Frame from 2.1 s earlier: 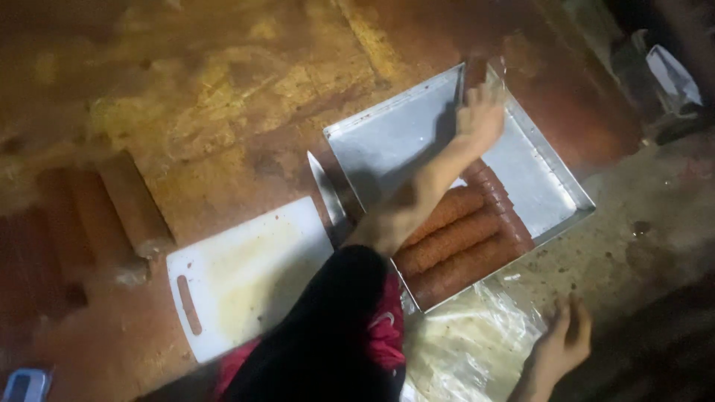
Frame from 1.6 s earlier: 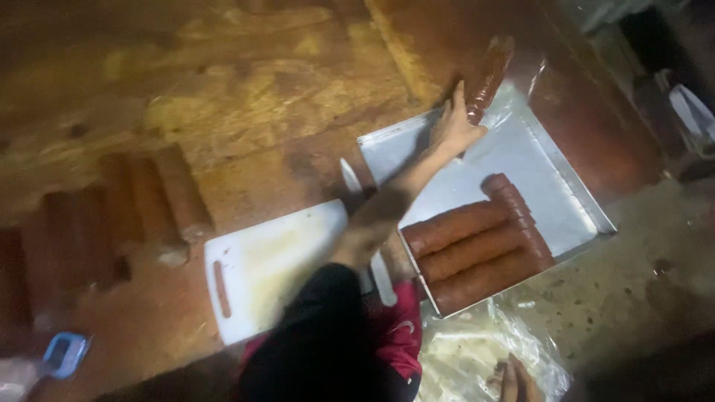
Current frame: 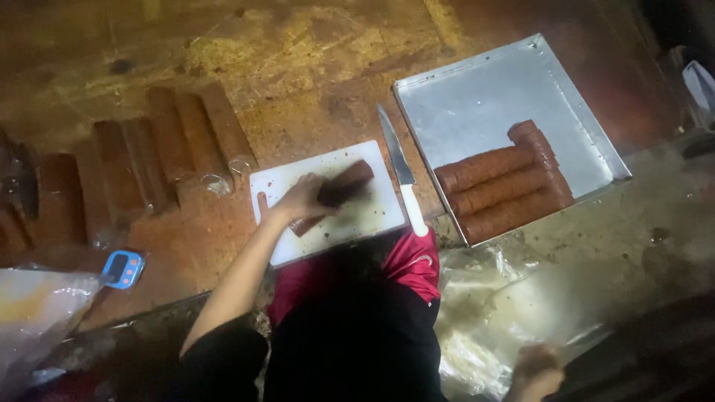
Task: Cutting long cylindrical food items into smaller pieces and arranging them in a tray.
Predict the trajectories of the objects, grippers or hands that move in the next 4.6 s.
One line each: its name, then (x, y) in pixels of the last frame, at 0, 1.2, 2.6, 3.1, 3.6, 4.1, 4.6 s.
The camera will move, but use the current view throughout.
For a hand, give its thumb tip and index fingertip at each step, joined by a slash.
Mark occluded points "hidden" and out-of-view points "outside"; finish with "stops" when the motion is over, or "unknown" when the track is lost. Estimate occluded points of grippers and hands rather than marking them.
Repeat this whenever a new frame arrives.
white-handled knife: (403, 174) (405, 177) (384, 236) (379, 233) (353, 180) (376, 255) (374, 254)
left hand: (339, 212)/(331, 187) (367, 200)/(362, 181) (365, 198)/(367, 189) (356, 200)/(355, 186) (360, 201)/(356, 186) (357, 204)/(356, 194) (348, 205)/(348, 187)
right hand: (549, 375)/(551, 366) (405, 207)/(416, 195) (391, 289)/(393, 255) (387, 279)/(389, 245) (359, 220)/(357, 192) (381, 308)/(385, 273) (380, 304)/(383, 264)

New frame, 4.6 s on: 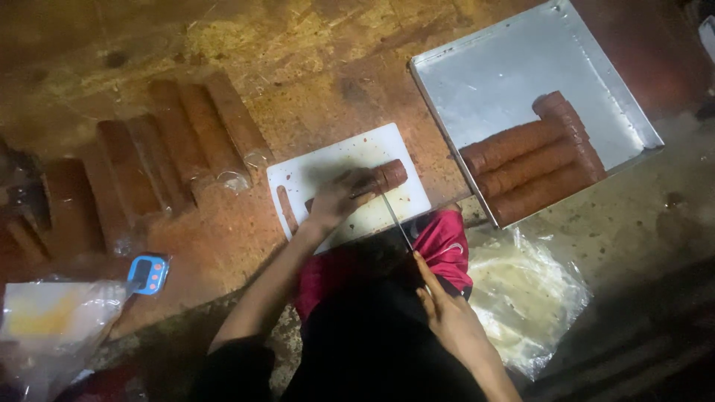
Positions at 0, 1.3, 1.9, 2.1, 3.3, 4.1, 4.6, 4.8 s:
white-handled knife: (410, 246) (404, 254) (395, 236) (385, 221) (382, 242) (383, 256) (367, 238) (346, 199)
left hand: (373, 194)/(372, 176) (373, 194)/(367, 176) (364, 196)/(362, 184) (366, 198)/(363, 186) (352, 204)/(353, 186) (351, 206)/(350, 187) (342, 208)/(338, 195) (340, 208)/(340, 192)
right hand: (419, 295)/(418, 254) (415, 308)/(412, 266) (403, 288)/(404, 244) (392, 270)/(390, 231) (393, 293)/(390, 252) (390, 304)/(389, 269) (374, 291)/(372, 251) (353, 243)/(351, 207)

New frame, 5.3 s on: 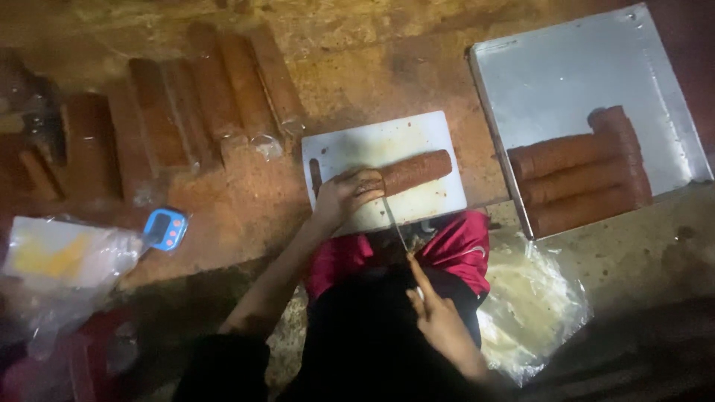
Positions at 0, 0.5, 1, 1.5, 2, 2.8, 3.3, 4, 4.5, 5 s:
brown cake roll: (398, 178) (394, 178) (392, 175) (393, 177) (390, 177) (395, 173) (483, 147) (638, 144) (656, 149) (672, 147)
white-handled knife: (406, 248) (389, 225) (379, 222) (385, 239) (353, 174) (457, 149) stops
left hand: (380, 193)/(381, 179) (373, 204)/(373, 183) (370, 194)/(366, 176) (354, 200)/(353, 185) (355, 194)/(353, 184) (369, 201)/(349, 171) (446, 164)/(434, 132) (616, 108)/(624, 98) (548, 91)/(581, 56) (277, 85)/(244, 57)
right hand: (406, 290)/(405, 249) (395, 277)/(392, 234) (384, 264)/(382, 227) (396, 288)/(394, 246) (355, 216)/(356, 180) (451, 188)/(462, 175) (503, 167)/(526, 134) (665, 197)/(669, 182) (677, 196)/(667, 191) (617, 203)/(649, 197)

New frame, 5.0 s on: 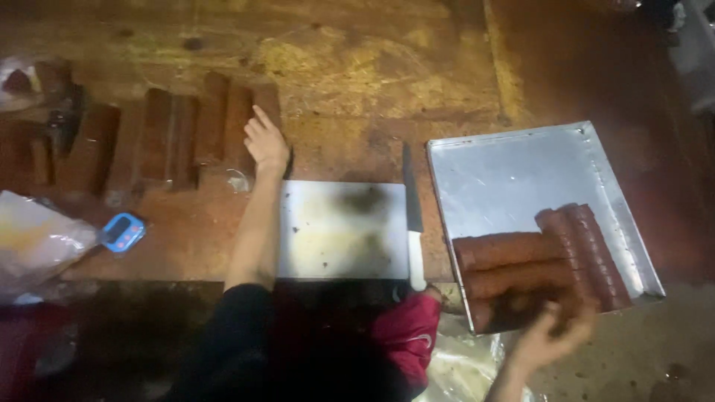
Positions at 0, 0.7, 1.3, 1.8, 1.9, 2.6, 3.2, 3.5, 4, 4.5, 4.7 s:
brown cake roll: (267, 125) (339, 239) (348, 231) (349, 223) (348, 226) (346, 222) (354, 224) (359, 229) (350, 230) stops
white-handled knife: (413, 221) (413, 221) (413, 221) (413, 221) (413, 221) (422, 222) (425, 225) (424, 228) (421, 281) (411, 295) (399, 288)
clear plastic wrapper: (268, 131) (345, 246) (588, 348) outside outside hidden hidden hidden hidden hidden hidden
left hand: (276, 133)/(252, 106) (343, 235)/(328, 214) (356, 250)/(349, 213) (367, 243)/(360, 210) (367, 247)/(361, 213) (357, 225)/(368, 216) (359, 240)/(349, 223) (365, 244)/(372, 220) (373, 246)/(372, 215) (380, 241)/(383, 226) (380, 241)/(387, 230)
right hand: (556, 307)/(586, 308) (367, 244)/(364, 223) (564, 394)/(569, 387) unknown

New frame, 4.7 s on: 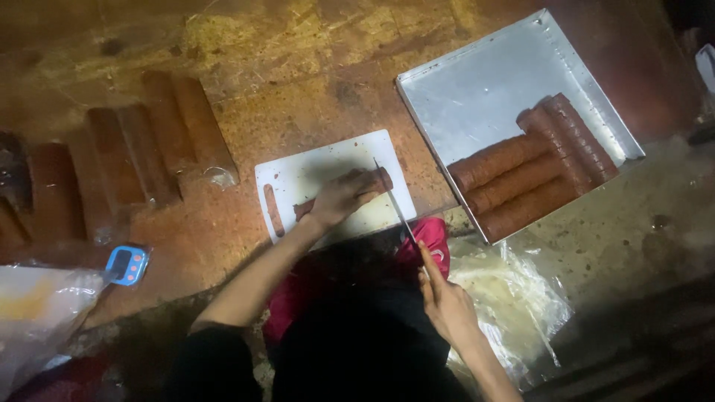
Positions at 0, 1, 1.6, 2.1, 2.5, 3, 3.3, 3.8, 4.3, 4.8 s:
white-handled knife: (409, 231) (395, 216) (400, 236) (372, 177) (390, 234) (390, 239) (381, 227) (375, 222) (380, 244) (348, 178)
left hand: (377, 194)/(380, 181) (375, 187)/(374, 172) (367, 196)/(368, 178) (371, 193)/(370, 178) (371, 192)/(367, 185) (361, 200)/(360, 182) (361, 197)/(359, 182) (363, 195)/(360, 178) (354, 205)/(354, 190) (354, 198)/(355, 185)
right hand: (421, 278)/(424, 241) (399, 260)/(396, 229) (414, 290)/(413, 246) (379, 222)/(382, 189) (397, 276)/(399, 240) (403, 291)/(403, 250) (391, 277)/(393, 237) (381, 267)/(381, 234) (393, 291)/(393, 254) (358, 220)/(358, 189)

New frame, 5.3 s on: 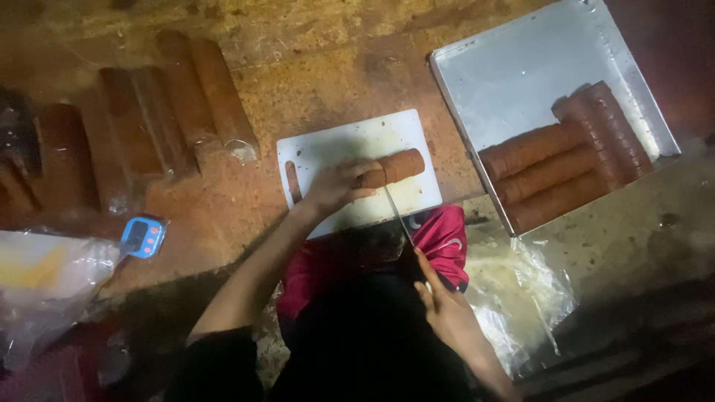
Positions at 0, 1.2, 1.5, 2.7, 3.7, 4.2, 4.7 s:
white-handled knife: (411, 240) (393, 237) (406, 240) (402, 255) (367, 218) (379, 245) (339, 178)
left hand: (373, 191)/(376, 168) (367, 183)/(366, 168) (359, 194)/(358, 176) (357, 199)/(358, 173) (351, 195)/(350, 176) (342, 201)/(340, 187) (342, 204)/(340, 179)
right hand: (416, 283)/(417, 247) (399, 277)/(400, 243) (413, 290)/(413, 252) (411, 301)/(410, 266) (374, 262)/(372, 227) (391, 292)/(387, 253) (345, 220)/(343, 189)

